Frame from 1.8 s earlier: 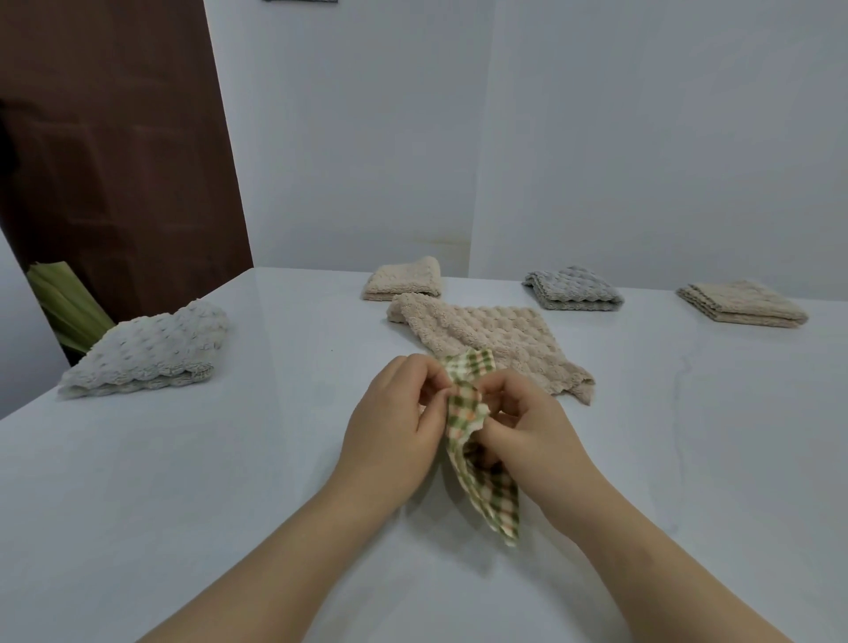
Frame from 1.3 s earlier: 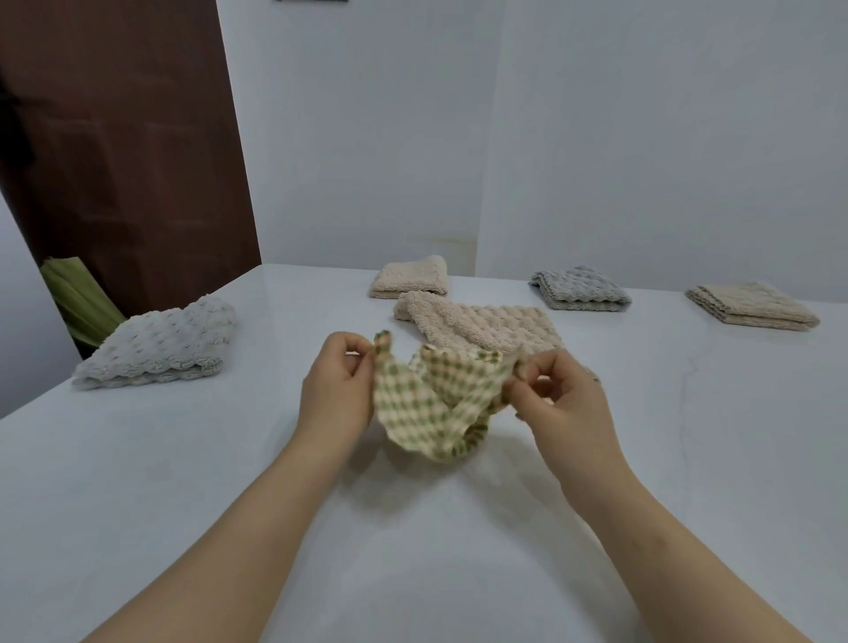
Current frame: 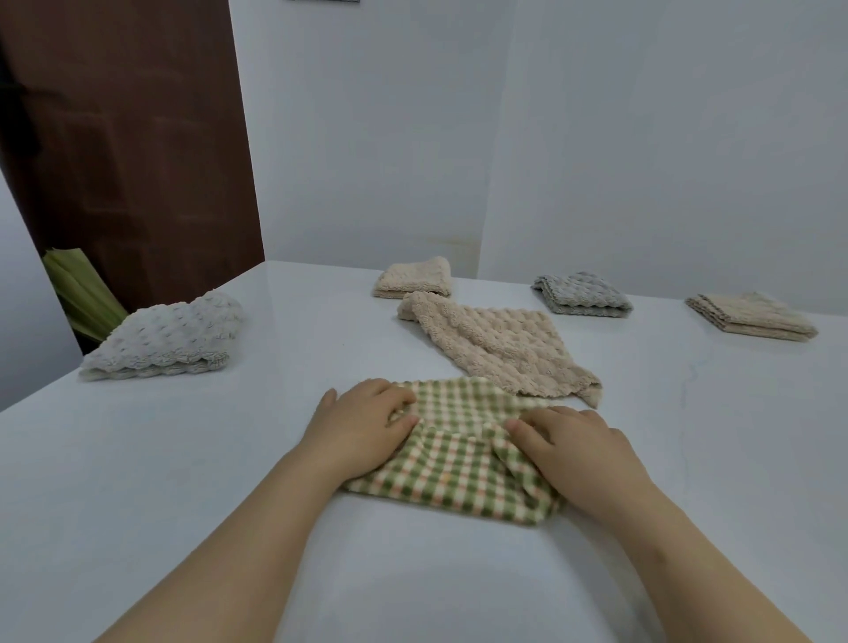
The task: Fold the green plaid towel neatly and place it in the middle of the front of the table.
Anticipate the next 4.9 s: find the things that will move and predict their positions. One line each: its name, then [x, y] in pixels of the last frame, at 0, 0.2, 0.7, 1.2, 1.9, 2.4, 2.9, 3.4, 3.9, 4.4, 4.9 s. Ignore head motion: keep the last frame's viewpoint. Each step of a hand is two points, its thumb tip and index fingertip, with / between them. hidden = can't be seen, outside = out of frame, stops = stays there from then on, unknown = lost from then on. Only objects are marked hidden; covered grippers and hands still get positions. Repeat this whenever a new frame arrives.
green plaid towel: [457, 453] [456, 451] [462, 443] [458, 499] [464, 480] [473, 460] [464, 447] [468, 421] [468, 421] [484, 417] [471, 464]
left hand: [415, 404]/[417, 391] [421, 401]/[412, 400] [404, 385]/[408, 349] [377, 388]/[371, 379] [386, 393]/[380, 356] [441, 440]/[437, 396] [434, 500]/[450, 483] [428, 424]/[443, 440] [410, 434]/[422, 411] [385, 380]/[400, 386] [388, 409]/[386, 415]
right hand: [505, 407]/[506, 425] [491, 403]/[491, 407] [539, 402]/[550, 406] [544, 396]/[534, 395] [541, 405]/[553, 353] [509, 419]/[493, 394] [465, 568]/[464, 514] [484, 450]/[484, 445] [535, 419]/[519, 413] [573, 413]/[572, 422] [540, 462]/[552, 470]

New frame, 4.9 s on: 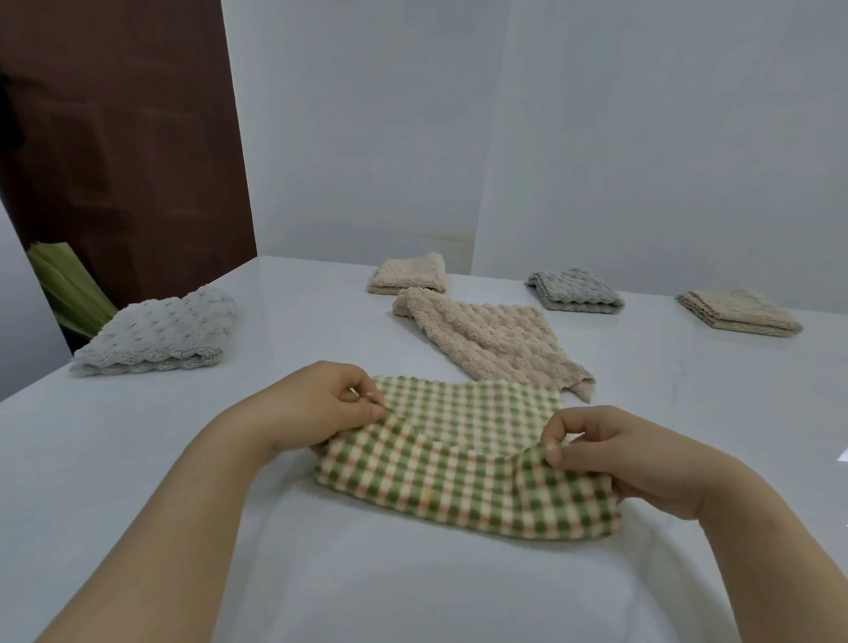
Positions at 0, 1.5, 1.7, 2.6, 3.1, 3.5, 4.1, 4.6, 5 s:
green plaid towel: [468, 457] [474, 425] [466, 430] [460, 381] [430, 465] [440, 452] [480, 456] [444, 452] [436, 461]
left hand: [385, 404]/[383, 410] [376, 361]/[375, 356] [376, 355]/[376, 348] [371, 308]/[370, 306] [349, 381]/[348, 385] [368, 375]/[370, 371] [439, 357]/[467, 337] [349, 345]/[369, 338] [340, 381]/[364, 371]
right hand: [536, 455]/[547, 462] [555, 394]/[569, 389] [550, 400]/[561, 397] [581, 357]/[590, 358] [523, 413]/[518, 397] [522, 413]/[518, 386] [476, 423]/[509, 415] [526, 420]/[514, 439] [504, 423]/[494, 425]

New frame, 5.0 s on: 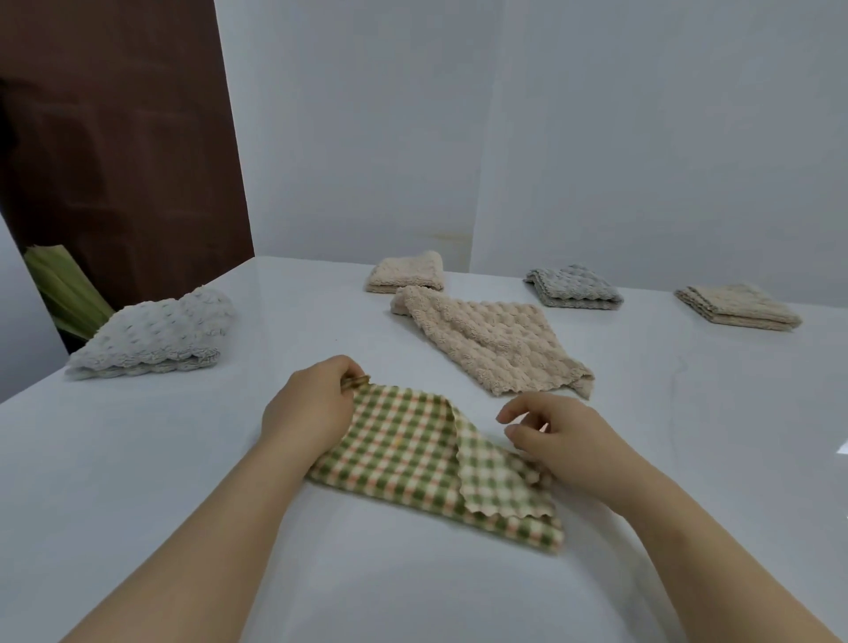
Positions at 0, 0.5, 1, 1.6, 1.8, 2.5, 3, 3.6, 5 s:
green plaid towel: [435, 460] [436, 469] [440, 469] [446, 467] [449, 466] [434, 454] [434, 455] [475, 478] [470, 451]
left hand: [337, 381]/[361, 370] [351, 376]/[372, 368] [374, 411]/[411, 376] [387, 433]/[410, 437] [396, 429]/[418, 431] [417, 393]/[418, 385] [365, 386]/[355, 365] [394, 424]/[380, 400] [379, 385]/[372, 392]
right hand: [502, 421]/[492, 423] [472, 496]/[451, 445] [478, 442]/[455, 447] [482, 450]/[464, 436] [503, 424]/[489, 428] [479, 499]/[463, 466] [476, 449]/[493, 405] [550, 445]/[550, 437] [541, 400]/[551, 397]

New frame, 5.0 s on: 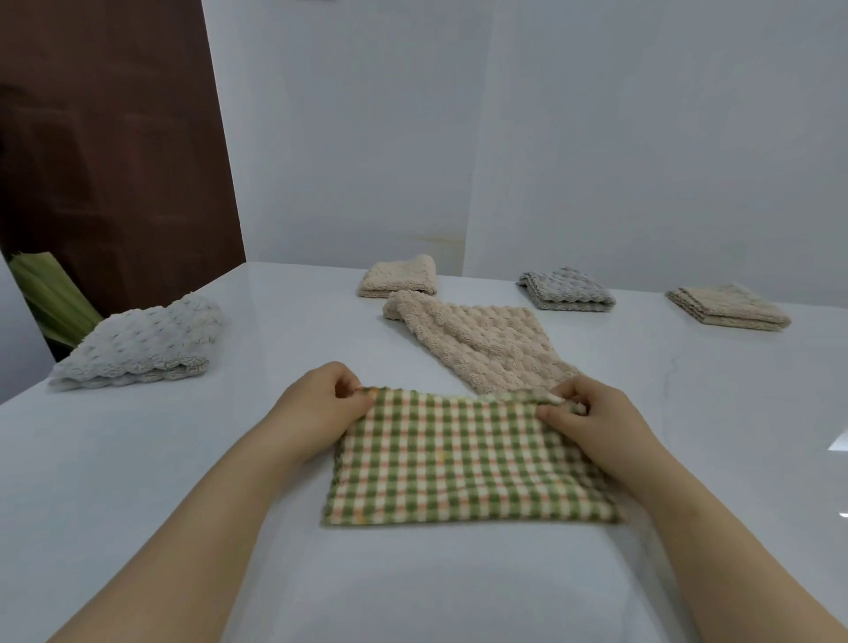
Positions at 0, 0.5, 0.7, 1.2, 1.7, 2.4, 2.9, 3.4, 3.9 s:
green plaid towel: [464, 457] [451, 451] [448, 445] [466, 398] [480, 468] [472, 448] [481, 440] [485, 438] [420, 450]
left hand: [371, 392]/[364, 399] [363, 368]/[377, 366] [360, 361]/[371, 357] [353, 330]/[362, 322] [387, 415]/[393, 373] [381, 392]/[391, 372] [498, 476]/[471, 413] [474, 422]/[463, 384] [409, 403]/[426, 381]
right hand: [534, 405]/[545, 401] [524, 422]/[524, 405] [527, 416]/[540, 407] [583, 342]/[608, 360] [551, 389]/[572, 362] [543, 433]/[558, 369] [543, 426]/[564, 369] [541, 379]/[555, 328] [442, 401]/[446, 397]

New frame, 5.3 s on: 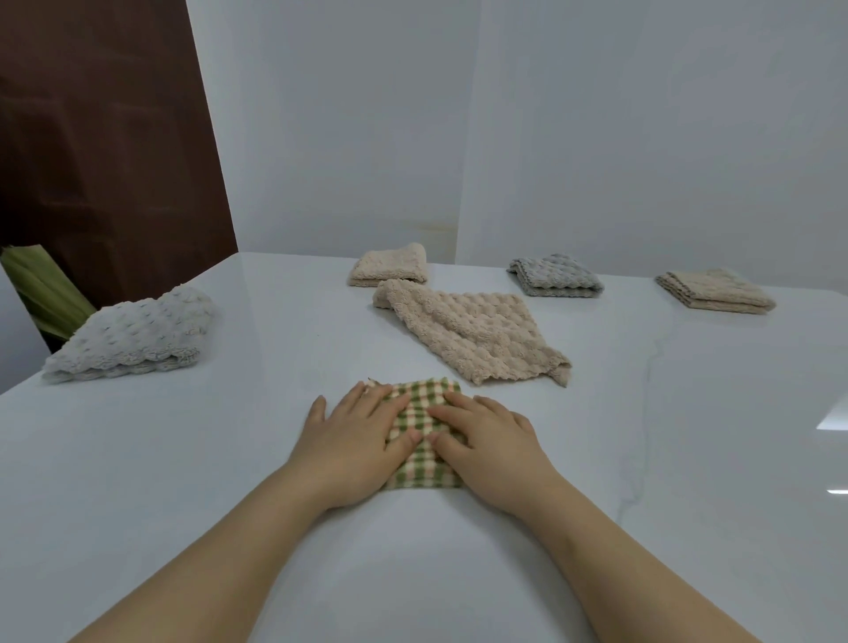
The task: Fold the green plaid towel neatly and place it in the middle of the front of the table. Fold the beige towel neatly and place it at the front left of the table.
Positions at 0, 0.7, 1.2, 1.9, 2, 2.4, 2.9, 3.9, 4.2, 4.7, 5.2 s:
green plaid towel: [421, 431] [415, 423] [466, 451] [779, 600] [776, 604] [771, 621] [760, 564] stops
beige textured towel: [473, 330] [473, 330] [473, 330] [473, 330] [473, 330] [473, 330] [473, 330] [456, 344] [420, 371] [410, 378] [429, 383]
left hand: [416, 421]/[410, 383] [396, 408]/[398, 373] [443, 453]/[461, 447] [808, 618]/[818, 604] [789, 622]/[827, 626] [727, 566]/[751, 553] [433, 396]/[438, 377] [416, 375]/[424, 365] [306, 398]/[326, 367] [305, 374]/[330, 333] [389, 415]/[420, 407]
right hand: [431, 419]/[419, 391] [446, 413]/[438, 371] [514, 462]/[500, 456] outside outside outside [527, 411]/[529, 379] [463, 392]/[454, 368] [433, 428]/[418, 415] [451, 414]/[431, 389] [477, 416]/[453, 390]

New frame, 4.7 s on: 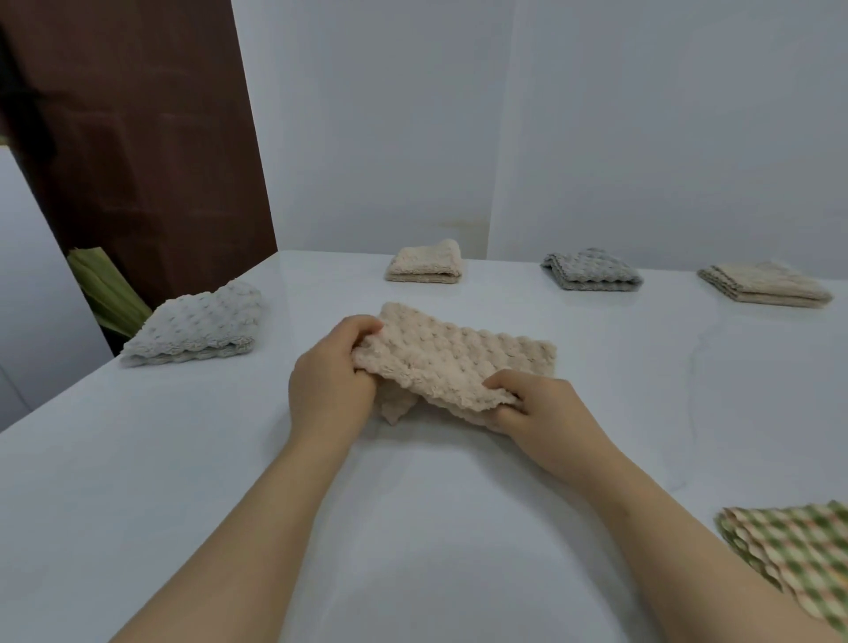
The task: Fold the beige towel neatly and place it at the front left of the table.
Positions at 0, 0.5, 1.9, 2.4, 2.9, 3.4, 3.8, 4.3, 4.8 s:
beige textured towel: [452, 366] [469, 370] [480, 438] [462, 469] [454, 469] [463, 441] [472, 411] [468, 391] [469, 373]
left hand: [357, 358]/[379, 321] [434, 399]/[464, 392] [395, 372]/[385, 358] [419, 383]/[418, 345] [445, 399]/[438, 364] [433, 399]/[424, 360] [443, 453]/[445, 399] [434, 439]/[442, 402] [341, 357]/[350, 355]
right hand: [495, 399]/[474, 375] [519, 402]/[494, 377] [539, 389]/[543, 371] [548, 360]/[558, 376] [518, 377]/[490, 361] [490, 422]/[498, 395] [526, 374]/[522, 359] [506, 477]/[497, 445] [553, 354]/[563, 365]

